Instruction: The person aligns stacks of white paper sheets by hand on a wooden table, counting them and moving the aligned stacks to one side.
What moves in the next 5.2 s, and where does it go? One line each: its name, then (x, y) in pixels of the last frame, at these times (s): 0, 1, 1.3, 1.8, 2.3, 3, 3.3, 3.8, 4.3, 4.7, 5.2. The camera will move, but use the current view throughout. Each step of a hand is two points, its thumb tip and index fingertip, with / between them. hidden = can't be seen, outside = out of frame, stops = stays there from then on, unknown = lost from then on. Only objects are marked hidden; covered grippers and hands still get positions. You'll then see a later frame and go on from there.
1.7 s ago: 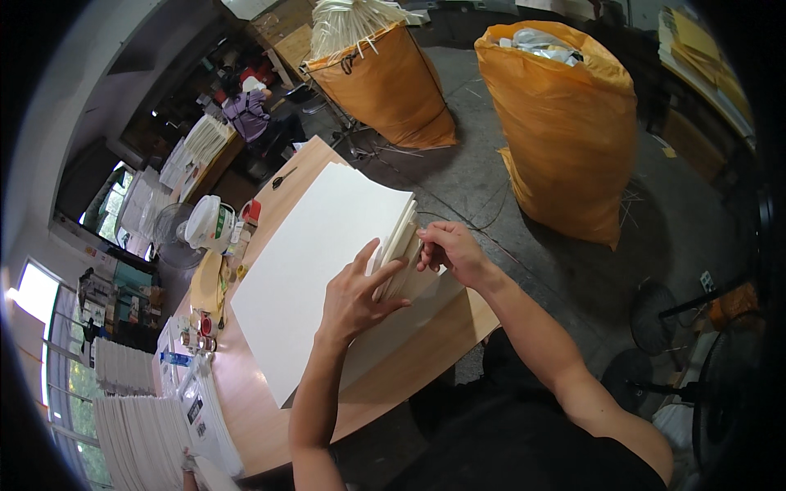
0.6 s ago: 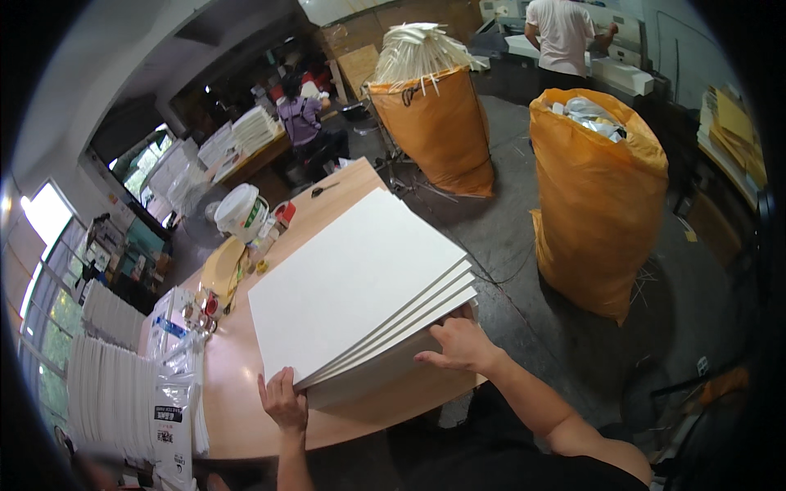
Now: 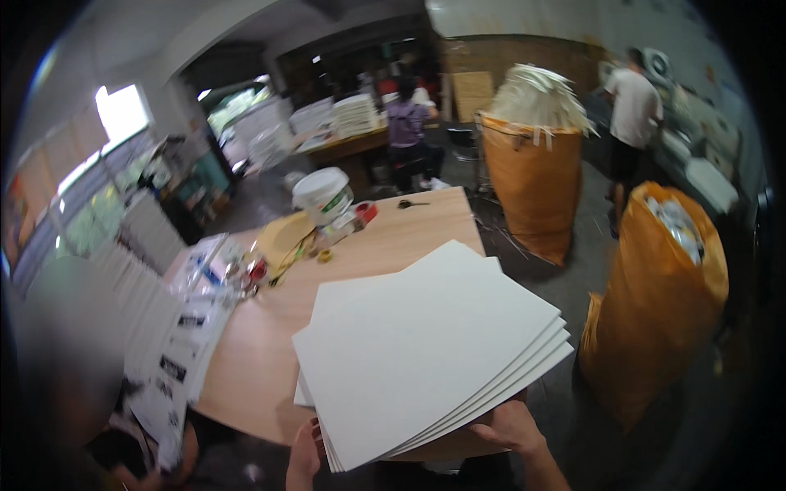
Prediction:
fanned batch of white paper sheets: (424, 347) (244, 420) (266, 414) (257, 370) (288, 391) stops
left hand: (313, 422)/(319, 417) outside (273, 482)/(267, 478) (250, 430)/(253, 427) (439, 374)/(451, 364) (461, 397)/(461, 367) (453, 379)/(458, 356) (461, 391)/(463, 367) (460, 391)/(468, 367) stops
right hand: (468, 426)/(477, 395) (282, 422)/(284, 417) (307, 429)/(311, 427) (491, 454)/(486, 454) (532, 378)/(539, 390) (520, 340)/(522, 358) (518, 339)/(517, 357) (520, 339)/(517, 358) (521, 337)/(519, 358) (518, 337)/(519, 359) (490, 396)/(498, 388)

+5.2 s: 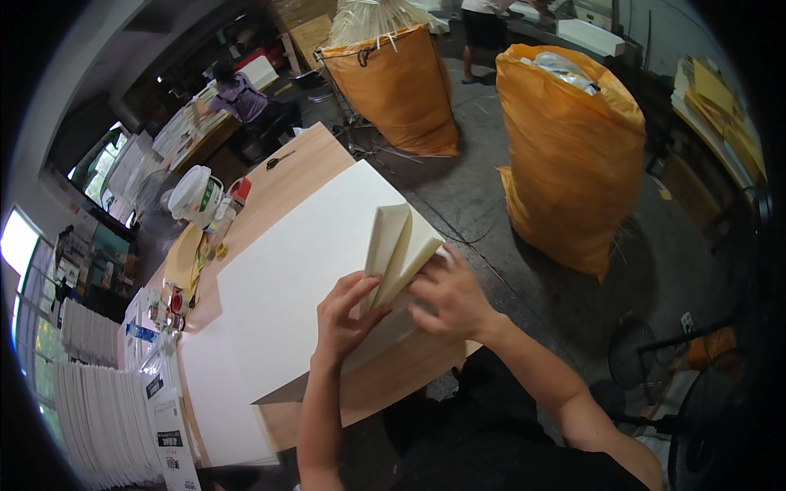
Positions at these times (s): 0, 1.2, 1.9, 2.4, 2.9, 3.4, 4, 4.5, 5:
left hand: (385, 313)/(381, 280) (378, 291)/(385, 273) (385, 297)/(380, 268) (391, 306)/(389, 272) (383, 293)/(385, 270) (380, 290)/(389, 270) (391, 306)/(391, 275) (394, 293)/(384, 252) (382, 279)/(405, 259)
right hand: (417, 299)/(422, 286) (410, 231)/(427, 247) (417, 228)/(430, 248) (419, 227)/(432, 246) (418, 229)/(432, 247) (418, 232)/(430, 251) (427, 261)/(440, 261) (411, 304)/(409, 288) (422, 246)/(438, 256)

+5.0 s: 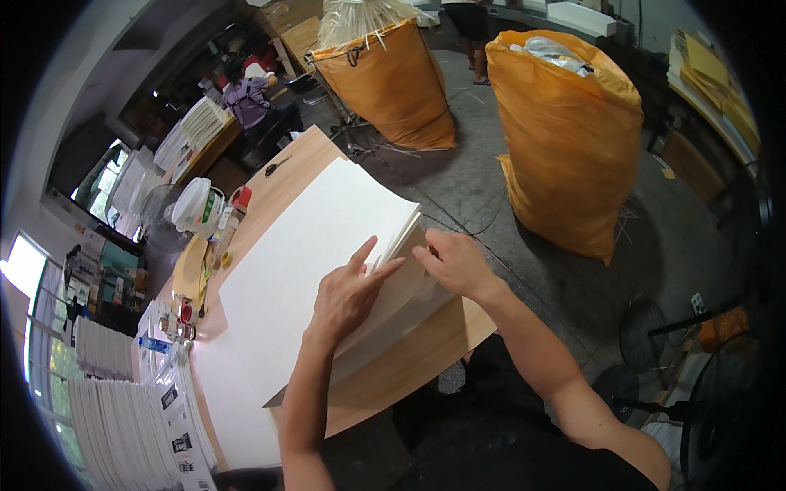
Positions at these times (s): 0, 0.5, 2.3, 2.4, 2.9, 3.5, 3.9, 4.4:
left hand: (378, 279)/(399, 258) (398, 305)/(392, 266) (380, 284)/(394, 264) (381, 285)/(394, 265) (392, 301)/(393, 269) (396, 291)/(383, 246) (387, 281)/(407, 251) (390, 290)/(395, 263)
right hand: (415, 244)/(433, 253) (414, 229)/(422, 246) (415, 236)/(424, 254) (416, 234)/(425, 252) (424, 274)/(426, 266) (423, 291)/(419, 279) (426, 247)/(439, 256) (421, 231)/(429, 250)

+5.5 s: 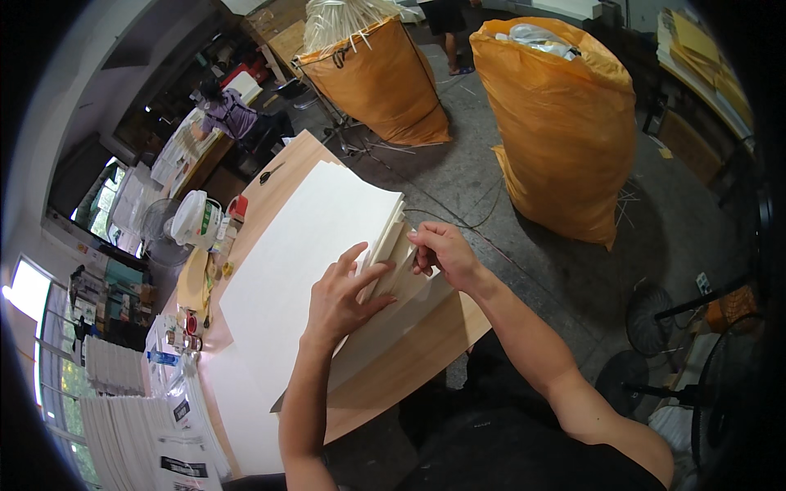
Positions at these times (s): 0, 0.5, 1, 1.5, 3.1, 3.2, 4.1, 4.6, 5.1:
fanned batch of white paper sheets: (313, 273) (312, 273) (314, 274) (314, 273) (304, 320) (314, 318) (236, 466) (242, 430) (242, 410)
left hand: (388, 299)/(387, 267) (383, 290)/(390, 264) (376, 285)/(393, 261) (389, 301)/(388, 267) (301, 424)/(312, 403) (304, 415)/(319, 394) outside (307, 471)/(303, 467) (292, 472)/(290, 474)
right hand: (411, 230)/(421, 249) (409, 230)/(419, 247) (407, 241)/(421, 257) (414, 232)/(419, 248) (425, 321)/(413, 291) (424, 326)/(414, 289) (296, 436)/(294, 429) (340, 440)/(341, 436) (487, 310)/(485, 315)

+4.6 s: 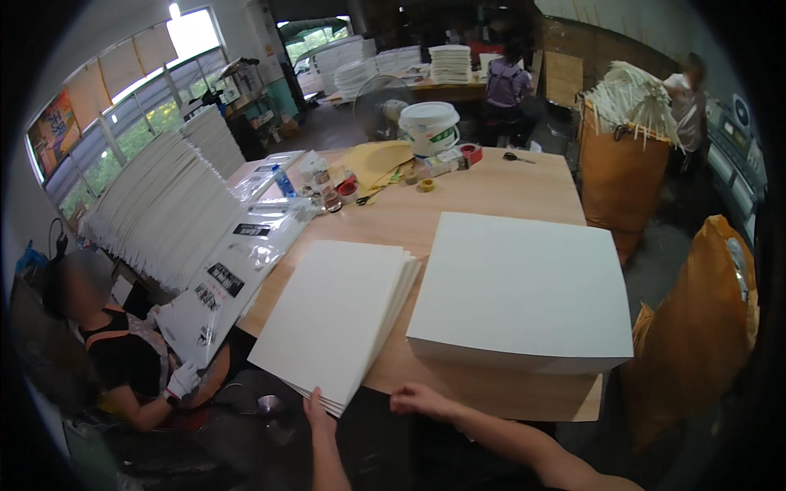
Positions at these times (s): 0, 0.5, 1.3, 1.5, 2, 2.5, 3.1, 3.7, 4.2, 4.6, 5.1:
fanned batch of white paper sheets: (334, 315) (354, 303) stops
left hand: (317, 390)/(312, 381) (300, 376)/(291, 374) (374, 334)/(386, 327) (357, 326)/(363, 315) (571, 338)/(582, 333) (576, 363)/(586, 332) (575, 354)/(585, 335) (574, 350)/(589, 333) (572, 345)/(592, 331) (567, 355)/(589, 328) (573, 351)/(589, 327)
right hand: (394, 398)/(392, 396) (595, 405)/(588, 407) (619, 352)/(598, 343) (625, 355)/(602, 348) (623, 350)/(624, 367) (634, 314)/(632, 332) (632, 311)/(627, 329) (634, 309)/(630, 330) (632, 311)/(629, 330) (626, 342)/(627, 348) (576, 370)/(582, 351)

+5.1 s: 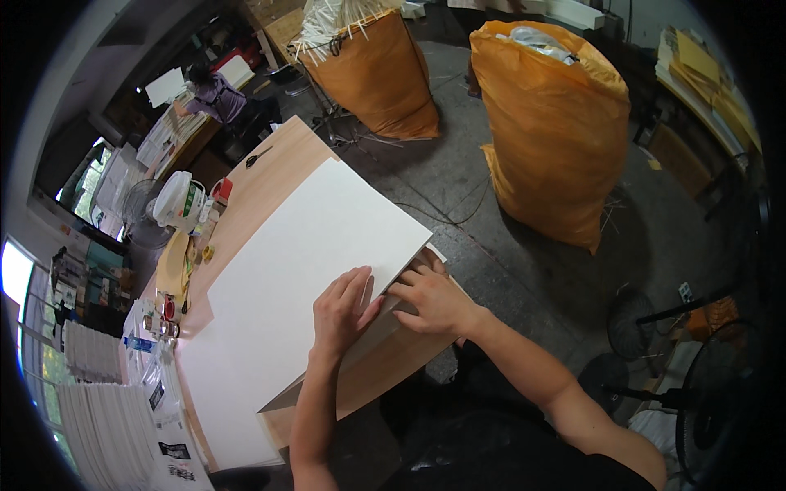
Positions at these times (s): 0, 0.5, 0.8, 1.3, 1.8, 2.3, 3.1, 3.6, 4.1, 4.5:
left hand: (379, 299)/(369, 270) (370, 292)/(369, 262) (363, 289)/(379, 265) (384, 306)/(380, 269) (369, 295)/(381, 269) (369, 291)/(379, 267) (370, 293)/(381, 268) (381, 302)/(385, 269) (386, 292)/(369, 253) (375, 281)/(383, 247)
right hand: (399, 312)/(390, 289) (423, 250)/(448, 255) (400, 229)/(420, 247) (405, 223)/(413, 243) (404, 226)/(417, 246) (405, 231)/(417, 249) (409, 225)/(419, 245) (416, 267)/(422, 260) (413, 291)/(407, 276) (417, 251)/(438, 254)

